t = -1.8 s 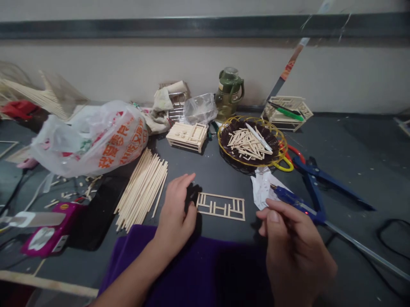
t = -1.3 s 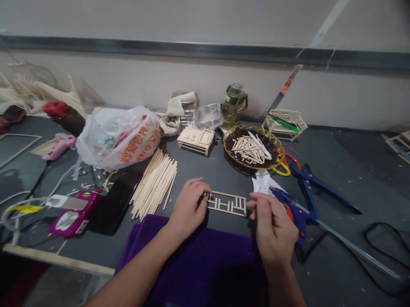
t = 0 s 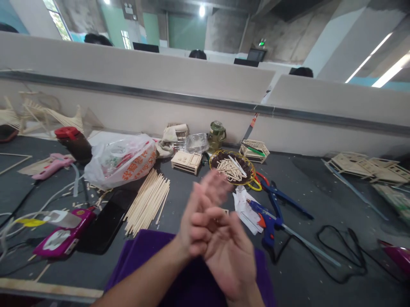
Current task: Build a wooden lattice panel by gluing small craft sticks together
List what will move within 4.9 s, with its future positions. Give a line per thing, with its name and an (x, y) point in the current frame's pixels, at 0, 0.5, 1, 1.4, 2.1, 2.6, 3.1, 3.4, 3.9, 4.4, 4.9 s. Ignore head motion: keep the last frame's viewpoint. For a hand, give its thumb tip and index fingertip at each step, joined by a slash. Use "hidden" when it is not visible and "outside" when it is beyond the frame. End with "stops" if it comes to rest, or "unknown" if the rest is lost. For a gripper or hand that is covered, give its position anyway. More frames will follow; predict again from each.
left hand: (195, 184)/(214, 172) (225, 226)/(228, 213) (194, 216)/(199, 217) (194, 214)/(199, 216) (193, 213)/(200, 214) (193, 213)/(200, 214) (193, 213)/(200, 214) (194, 212)/(200, 214) (192, 211)/(198, 213) (193, 211)/(199, 213) (194, 214)/(202, 214)
right hand: (240, 213)/(206, 213) (250, 237)/(227, 234) (221, 221)/(216, 215) (220, 223)/(214, 218) (219, 224)/(212, 219) stops

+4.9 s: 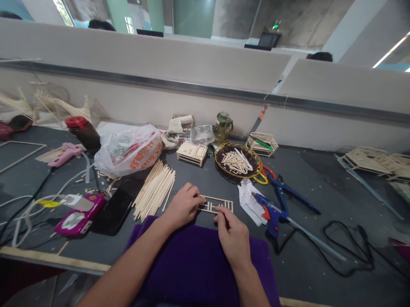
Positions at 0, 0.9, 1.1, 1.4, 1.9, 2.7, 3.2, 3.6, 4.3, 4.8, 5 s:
right hand: (222, 214)/(215, 209) (221, 214)/(214, 210) (220, 215)/(213, 209) (220, 215)/(213, 210) (219, 214)/(213, 209) (224, 213)/(218, 208) (229, 211)/(225, 207) (235, 210)/(232, 207) stops

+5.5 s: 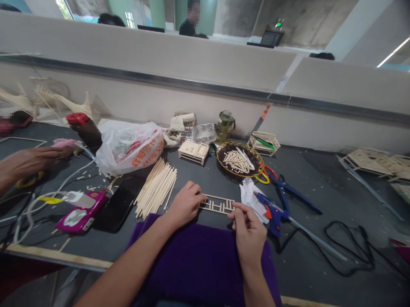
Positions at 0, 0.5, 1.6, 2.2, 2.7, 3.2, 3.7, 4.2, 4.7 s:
left hand: (200, 200)/(209, 200) (213, 211)/(218, 202) (217, 219)/(217, 203) (214, 217)/(212, 204) (213, 216)/(211, 204) (201, 195)/(205, 191) (198, 192)/(203, 190) (199, 193)/(203, 191) (205, 197)/(210, 198)
right hand: (237, 209)/(234, 206) (236, 209)/(233, 205) (237, 209)/(234, 205) (237, 209)/(234, 205) (237, 206)/(234, 203) (255, 164)/(252, 166) (241, 161)/(241, 164) (221, 189)/(220, 192) (216, 198)/(215, 200)

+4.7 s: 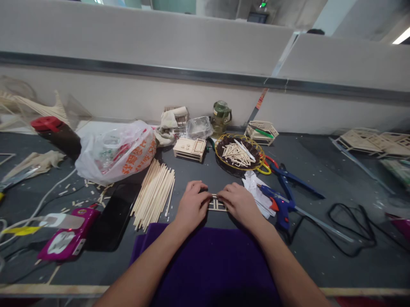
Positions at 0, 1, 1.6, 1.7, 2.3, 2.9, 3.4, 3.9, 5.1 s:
left hand: (208, 198)/(214, 199) (212, 197)/(214, 200) (208, 196)/(214, 200) (207, 196)/(214, 199) (208, 197)/(215, 200) (197, 185)/(205, 182) (193, 184)/(195, 178) (197, 193)/(202, 186) (199, 206)/(189, 223)
right hand: (220, 197)/(219, 199) (234, 195)/(230, 197) (234, 199)/(231, 202) (234, 198)/(231, 202) (241, 195)/(234, 195) (249, 186)/(241, 184) (259, 183)/(253, 177) (261, 184)/(258, 178) (262, 183)/(258, 179)

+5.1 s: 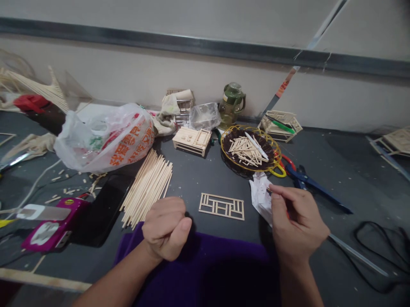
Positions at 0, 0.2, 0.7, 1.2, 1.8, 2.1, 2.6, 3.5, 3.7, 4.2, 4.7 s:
blue hot glue gun: (302, 222) (302, 222) (302, 222) (302, 222) (302, 222) (305, 237) (312, 233) (296, 232) (289, 229) (281, 222) (283, 224)
left hand: (189, 219)/(174, 239) (195, 215)/(181, 235) (200, 191)/(201, 193) (202, 195)/(205, 197) (202, 198)/(203, 202) (202, 199)/(203, 202) (202, 201)/(203, 203) (213, 198)/(210, 203) (214, 199)/(210, 205) (212, 201)/(212, 204) (216, 199)/(213, 203)
right hand: (275, 194)/(271, 187) (275, 194)/(271, 188) (288, 194)/(283, 187) (307, 209)/(307, 206) (313, 215)/(313, 231) (290, 221)/(291, 231) (293, 222)/(299, 226) (275, 227)/(276, 214) (274, 230)/(280, 219) (269, 229)/(276, 219) (270, 229)/(276, 224)

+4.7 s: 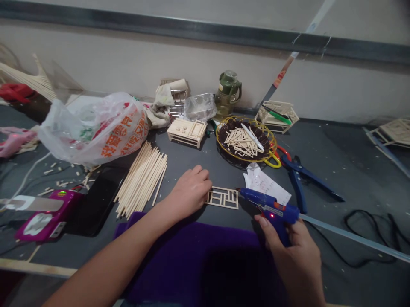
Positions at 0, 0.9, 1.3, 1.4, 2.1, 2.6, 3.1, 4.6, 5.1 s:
blue hot glue gun: (272, 209) (267, 209) (265, 208) stops
right hand: (261, 217)/(269, 212) (259, 219)/(266, 212) (258, 218)/(264, 212) (257, 218)/(263, 212) (258, 219)/(264, 213) (255, 219)/(260, 213) stops

